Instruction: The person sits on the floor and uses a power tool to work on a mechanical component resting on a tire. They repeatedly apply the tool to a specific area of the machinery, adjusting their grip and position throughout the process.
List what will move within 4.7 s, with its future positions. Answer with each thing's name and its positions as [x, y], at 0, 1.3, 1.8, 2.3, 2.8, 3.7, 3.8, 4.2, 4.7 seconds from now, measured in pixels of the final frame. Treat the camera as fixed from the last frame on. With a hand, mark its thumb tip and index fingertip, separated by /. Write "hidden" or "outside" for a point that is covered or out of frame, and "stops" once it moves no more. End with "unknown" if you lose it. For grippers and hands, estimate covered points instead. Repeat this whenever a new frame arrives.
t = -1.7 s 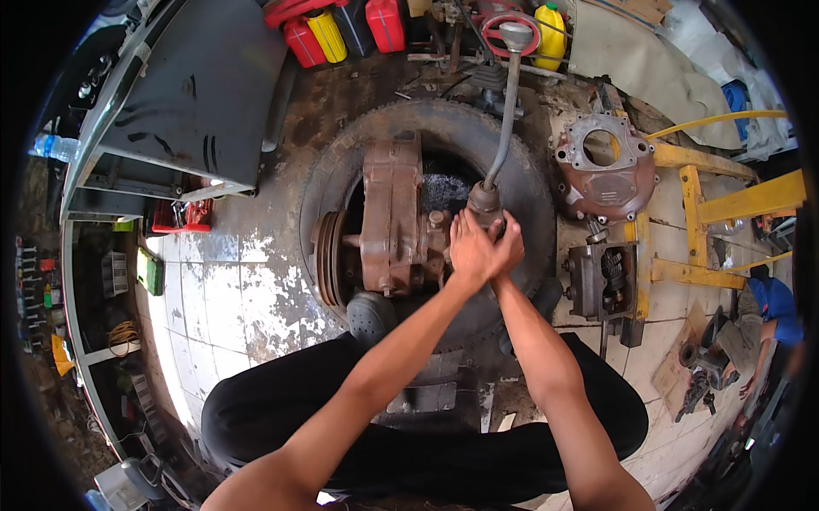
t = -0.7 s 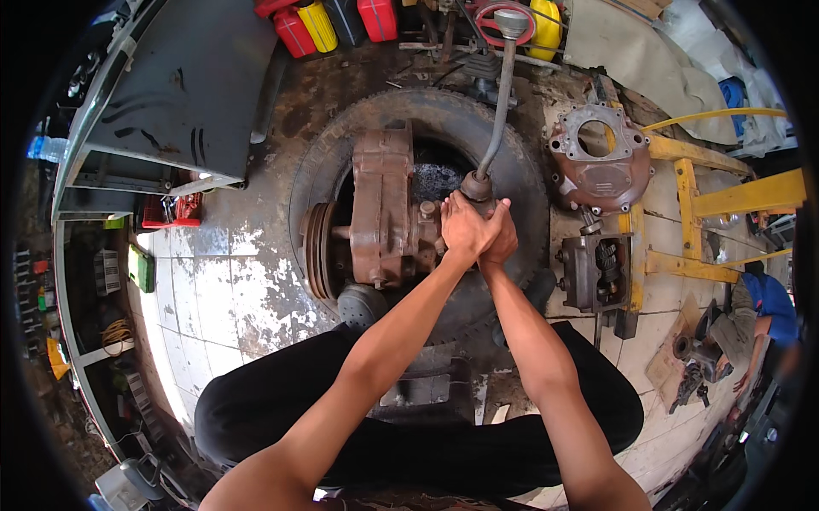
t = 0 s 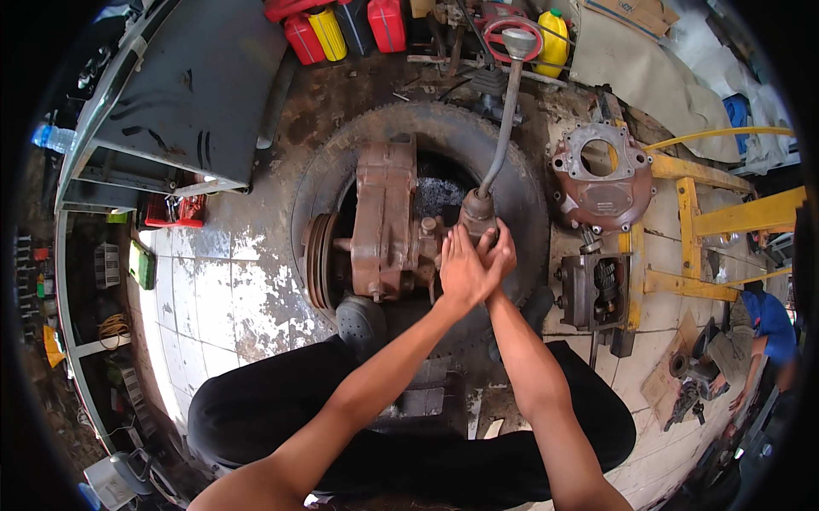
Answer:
folded brown sandpaper: [485, 239] [483, 234] [482, 229] [490, 272] [485, 242] [465, 202] [465, 218] [466, 229] [466, 235]
left hand: [503, 246]/[453, 220] [510, 246]/[457, 218] [499, 228]/[449, 211] [480, 268]/[473, 274] [439, 242]/[412, 214] [440, 271]/[418, 209] [433, 274]/[420, 210] [421, 282]/[417, 222] [418, 286]/[416, 220]
right hand: [486, 228]/[496, 218] [487, 220]/[495, 213] [484, 222]/[493, 216] [499, 251]/[497, 244] [488, 245]/[488, 228] [475, 210]/[466, 193] [463, 227]/[458, 209] [453, 260]/[452, 230] [423, 255]/[451, 226]

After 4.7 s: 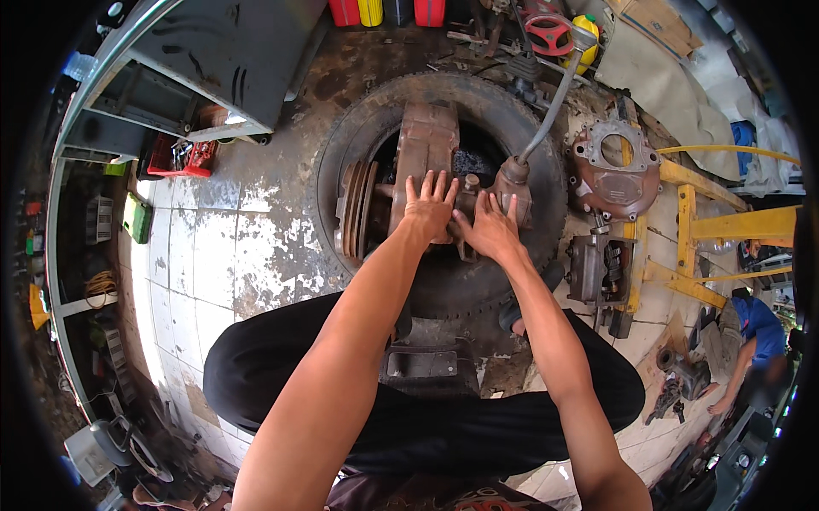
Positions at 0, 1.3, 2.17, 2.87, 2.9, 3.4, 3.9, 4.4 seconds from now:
right hand: [459, 211]/[485, 189] [457, 211]/[487, 186] [456, 229]/[490, 195] [453, 207]/[489, 184] [452, 211]/[488, 186] [457, 221]/[486, 199] [457, 205]/[486, 190] [454, 212]/[485, 190]

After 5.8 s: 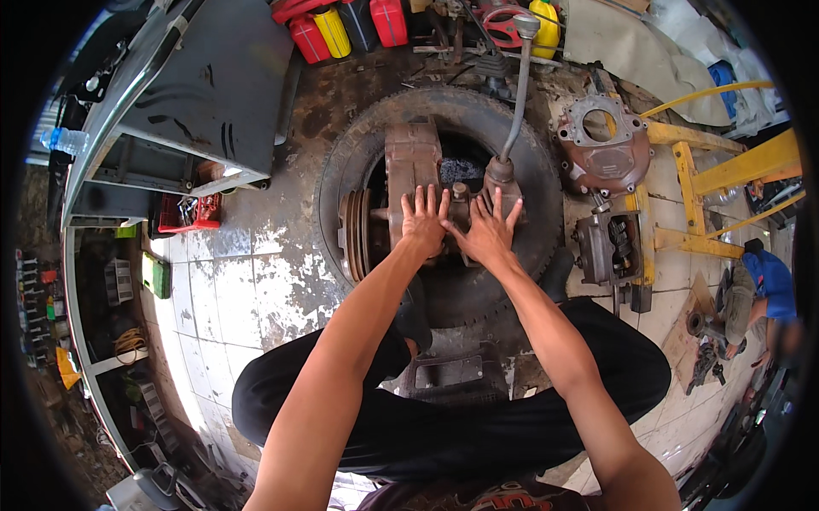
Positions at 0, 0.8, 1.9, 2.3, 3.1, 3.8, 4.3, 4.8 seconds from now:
folded brown sandpaper: [493, 198] [498, 197] [495, 193] [493, 233] [532, 236] [530, 243] [528, 245] [517, 251]
left hand: [442, 237]/[447, 191] [442, 243]/[449, 189] [443, 243]/[448, 187] [439, 242]/[446, 189] [499, 223]/[508, 225] [507, 237]/[505, 240] [518, 244]/[512, 234] [514, 242]/[501, 242]
right hand: [446, 228]/[481, 199] [452, 225]/[481, 197] [450, 219]/[478, 190] [492, 255]/[486, 237] [535, 239]/[528, 218] [554, 244]/[545, 219] [555, 238]/[553, 210] [545, 238]/[531, 219]

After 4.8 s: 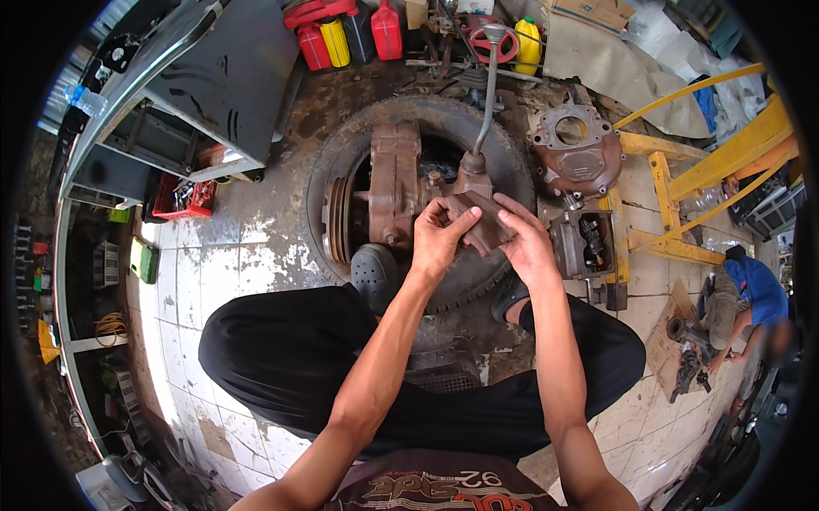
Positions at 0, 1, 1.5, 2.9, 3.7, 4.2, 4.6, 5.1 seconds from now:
folded brown sandpaper: [481, 221] [475, 233] [492, 214] [456, 195] [451, 197] [454, 202] [450, 194] [452, 194]
left hand: [477, 209]/[465, 211] [479, 229]/[467, 209] [437, 203]/[416, 193] [429, 246]/[417, 188] stops
right hand: [507, 210]/[495, 197] [484, 228]/[473, 221] [485, 218]/[482, 214] [444, 206]/[455, 193] [441, 202]/[451, 193] [441, 205]/[448, 214] stops

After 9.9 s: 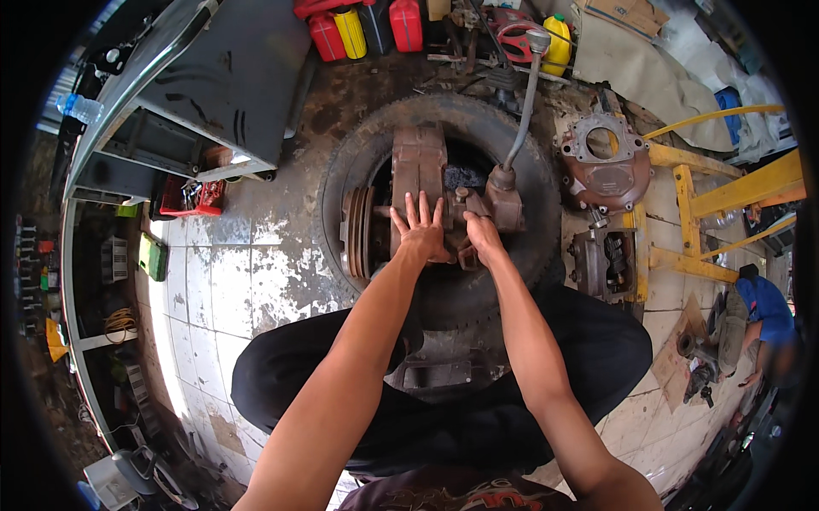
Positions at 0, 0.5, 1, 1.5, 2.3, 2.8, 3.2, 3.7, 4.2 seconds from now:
right hand: [466, 213]/[466, 221] [468, 223]/[471, 231] [458, 229]/[461, 233] [469, 216]/[465, 230] stops

